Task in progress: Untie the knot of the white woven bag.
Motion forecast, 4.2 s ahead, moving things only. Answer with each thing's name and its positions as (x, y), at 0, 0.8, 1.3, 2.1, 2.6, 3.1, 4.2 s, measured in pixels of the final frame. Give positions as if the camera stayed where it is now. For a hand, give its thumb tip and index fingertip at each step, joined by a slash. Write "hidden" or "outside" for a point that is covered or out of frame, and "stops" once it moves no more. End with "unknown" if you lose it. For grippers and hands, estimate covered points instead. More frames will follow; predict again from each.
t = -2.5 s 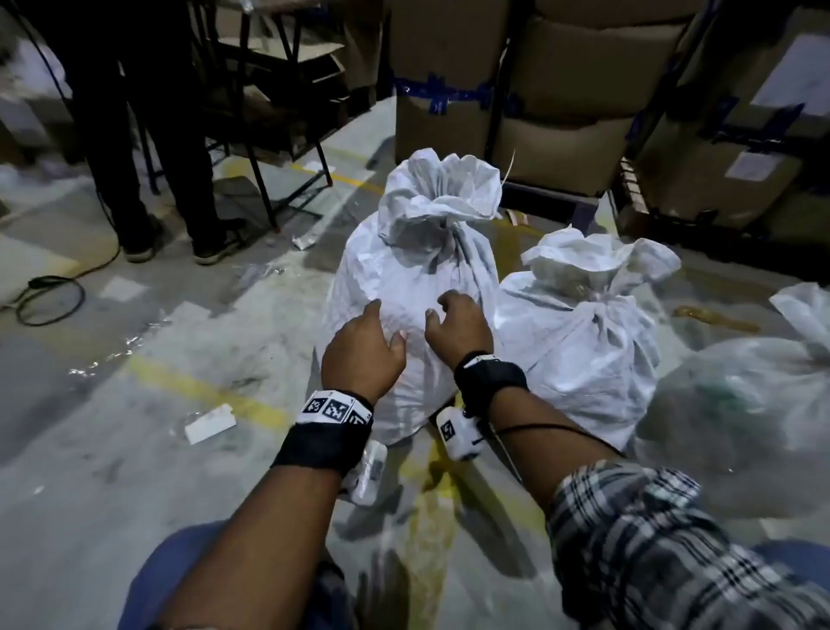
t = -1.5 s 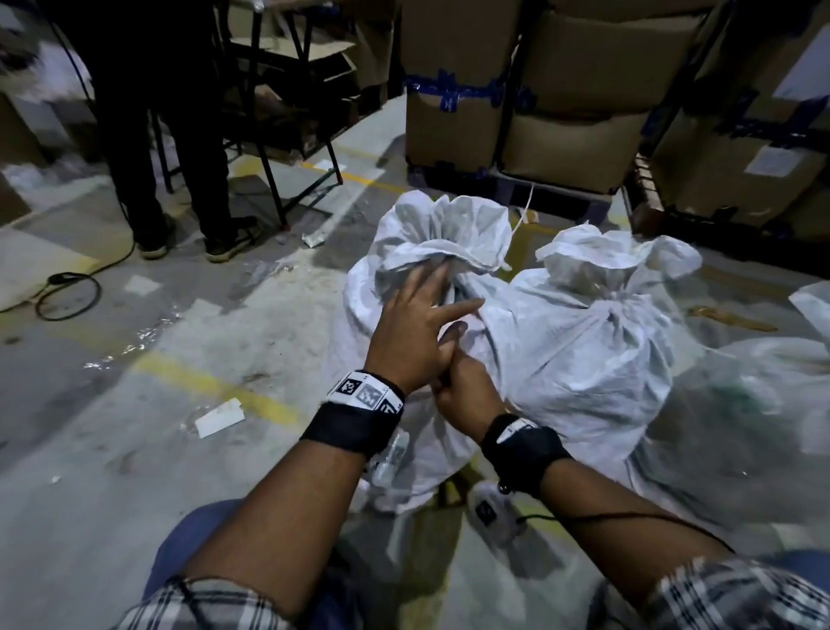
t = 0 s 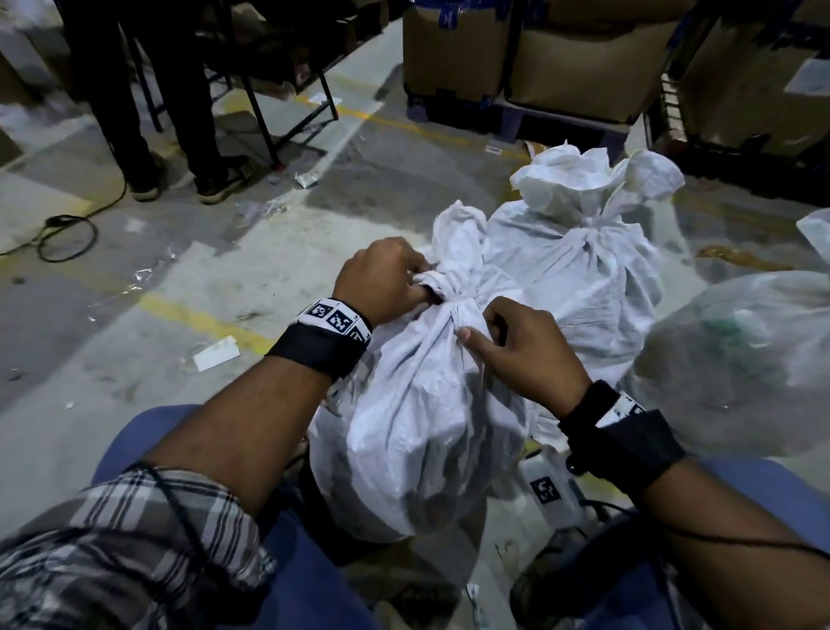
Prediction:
white woven bag with blue print: (421, 383) (430, 393) (425, 401) (430, 387) (438, 394) (448, 392) (445, 393)
thin white rope: (456, 300) (478, 323) (465, 313) (477, 320) (469, 334) (498, 330) (476, 327)
left hand: (436, 287)/(424, 277) (469, 317)/(499, 264) (468, 313)/(440, 296) (456, 316)/(478, 317) (465, 339)/(479, 343) (471, 325)/(475, 330) (470, 330)/(471, 333)
right hand: (465, 329)/(495, 340) (491, 316)/(498, 324) (468, 332)/(473, 337) (483, 316)/(492, 328) (472, 332)/(469, 344) (526, 326)/(519, 338) (492, 322)/(480, 319)

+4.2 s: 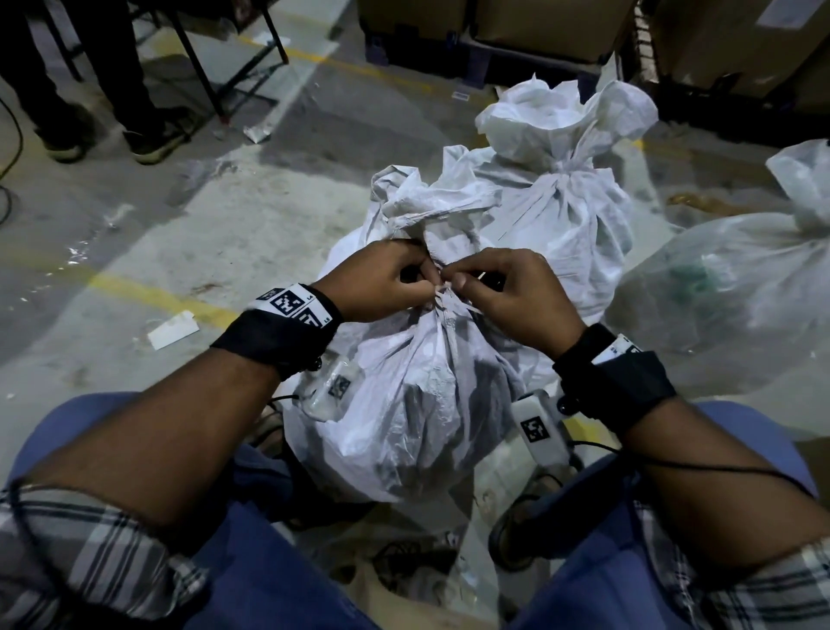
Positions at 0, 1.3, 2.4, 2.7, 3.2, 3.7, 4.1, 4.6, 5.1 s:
white woven bag with blue print: (409, 357) (414, 349) (412, 347) (408, 345) (422, 339) (386, 310) (380, 295) (696, 270) (696, 270)
thin white rope: (441, 284) (453, 285) (450, 282) (443, 278) (429, 266) (418, 230) (408, 219) (495, 216) (677, 125)
left hand: (434, 288)/(436, 291) (439, 284)/(435, 287) (446, 283)/(434, 289) (446, 280)/(433, 286) (431, 265)/(427, 270) (405, 191)/(410, 204) (400, 183)/(410, 188) (478, 175)/(487, 173) (669, 145)/(667, 155)
right hand: (457, 278)/(445, 276) (471, 283)/(473, 278) (470, 275)/(470, 269) (455, 281)/(455, 265) (527, 267)/(529, 276) (426, 263)/(436, 235) (427, 245)/(464, 199) (494, 252)/(479, 229) outside

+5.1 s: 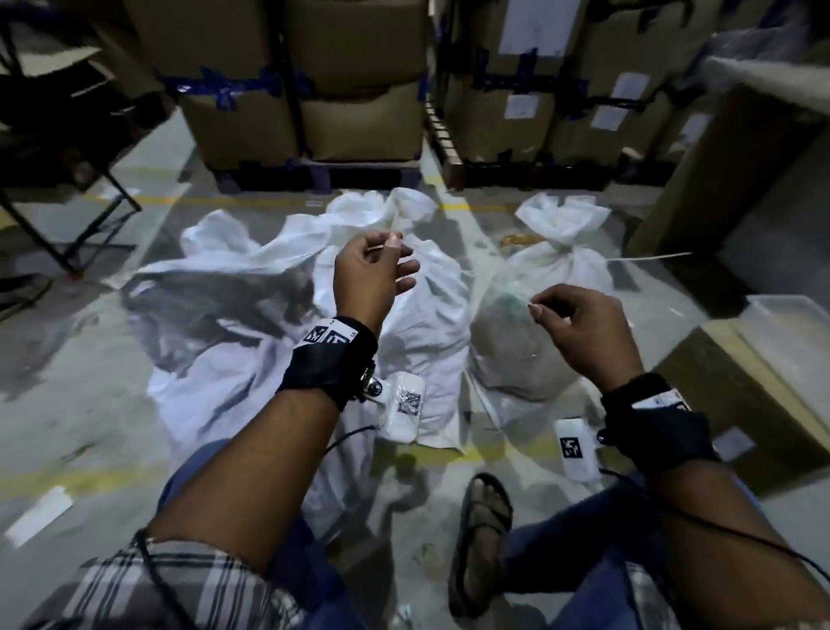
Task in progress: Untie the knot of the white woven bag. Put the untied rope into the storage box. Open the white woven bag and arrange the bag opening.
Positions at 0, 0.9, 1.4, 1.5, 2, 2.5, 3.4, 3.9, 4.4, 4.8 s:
white woven bag with blue print: (233, 351) (233, 351) (233, 351) (233, 351) (233, 351) (233, 351) (220, 395) (219, 412) (253, 406) (243, 402)
thin white rope: (393, 227) (821, 321) (823, 358) (823, 358) (825, 368) hidden hidden hidden hidden hidden
left hand: (391, 241)/(398, 244) outside/(825, 318) (822, 355)/(814, 360) (819, 356)/(809, 362) (818, 358)/(815, 345) (755, 285)/(778, 269) (175, 271)/(187, 244) (220, 334)/(215, 297) (263, 356)/(263, 320) (234, 313)/(239, 311)
right hand: (533, 308)/(532, 311) outside outside/(827, 373) outside/(826, 373) outside (811, 308)/(793, 311) (305, 256)/(308, 256) (275, 327)/(265, 311) (334, 337)/(333, 311) (320, 318)/(316, 304)

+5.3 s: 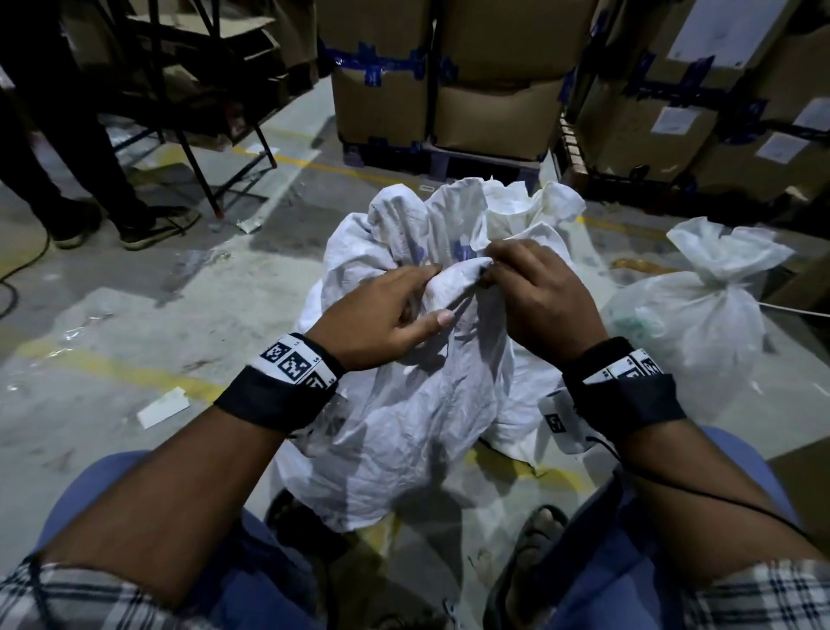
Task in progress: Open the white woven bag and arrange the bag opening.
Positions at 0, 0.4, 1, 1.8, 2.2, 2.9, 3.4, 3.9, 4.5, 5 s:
white woven bag with blue print: (405, 364) (401, 352) (410, 359) (398, 352) (389, 339) (417, 372) (394, 354) (402, 375) (393, 365) (383, 369)
left hand: (449, 315)/(447, 265) (409, 259)/(406, 258) (421, 273)/(420, 280) (395, 292)/(407, 302) (350, 268)/(357, 275) (426, 364)/(415, 338) (403, 300)/(407, 301) (424, 363)/(426, 335) (383, 315)/(390, 325) (355, 310)/(366, 321)
right hand: (504, 277)/(490, 275) (505, 281)/(481, 281) (494, 303)/(495, 287) (467, 336)/(478, 287) (507, 308)/(487, 259) (464, 328)/(474, 315) (440, 351)/(432, 341) (448, 347)/(448, 338) (488, 304)/(510, 288) (489, 315)/(479, 325)

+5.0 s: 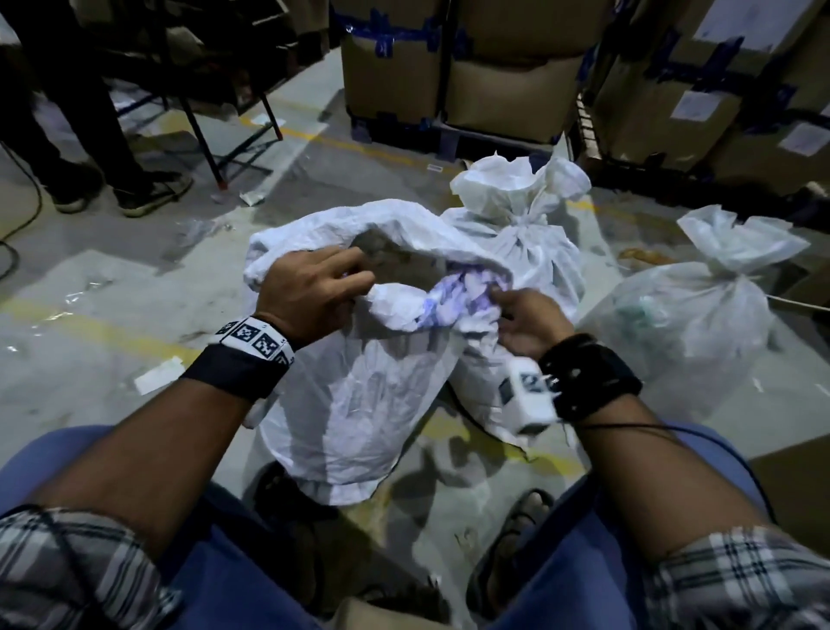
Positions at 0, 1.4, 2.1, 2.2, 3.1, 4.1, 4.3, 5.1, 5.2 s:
white woven bag with blue print: (376, 344) (384, 356) (394, 360) (403, 369) (411, 380) (401, 385) (404, 387) (396, 378) (387, 371)
left hand: (346, 280)/(358, 292) (393, 337)/(389, 279) (389, 283)/(390, 206) (390, 283)/(384, 227) (417, 280)/(387, 256) (370, 231)/(390, 278) (379, 284)/(358, 259) (339, 251)/(361, 268) (328, 237)/(357, 249)
right hand: (486, 293)/(475, 302) (501, 312)/(496, 316) (471, 251)/(463, 254) (468, 254)/(460, 249) (465, 257)/(465, 287) (467, 297)/(447, 303) (493, 272)/(483, 274) (552, 280)/(534, 281) (474, 261)/(482, 272)

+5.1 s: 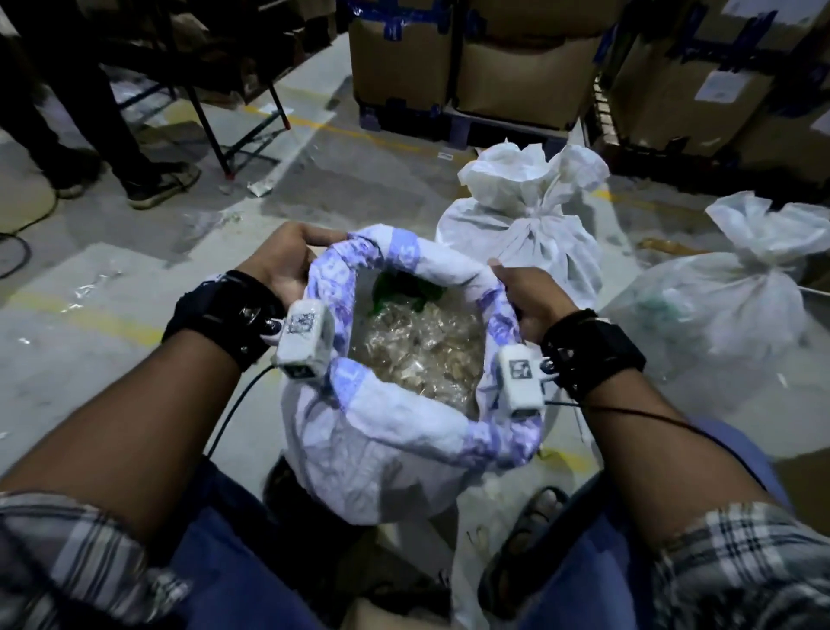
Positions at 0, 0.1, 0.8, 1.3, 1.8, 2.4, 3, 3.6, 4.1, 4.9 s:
white woven bag with blue print: (409, 377) (399, 370) (397, 368) (386, 356) (390, 364) (392, 362) (406, 377) (408, 388) (382, 355) (378, 352)
left hand: (348, 244)/(371, 261) (336, 228)/(367, 240) (376, 265)/(330, 280) (308, 252)/(328, 247) (334, 259)/(304, 281) (301, 274)/(312, 267) (341, 244)/(350, 235) (363, 248)/(361, 258) (308, 241)/(316, 244) (290, 229)/(306, 230)
right hand: (575, 273)/(554, 274) (492, 253)/(500, 265) (403, 355)/(415, 344) (404, 365)/(410, 337) (405, 371)/(400, 355) (399, 399)/(376, 380) (482, 286)/(500, 305) (492, 287)/(472, 292) (475, 325)/(507, 352) (508, 288)/(519, 318)

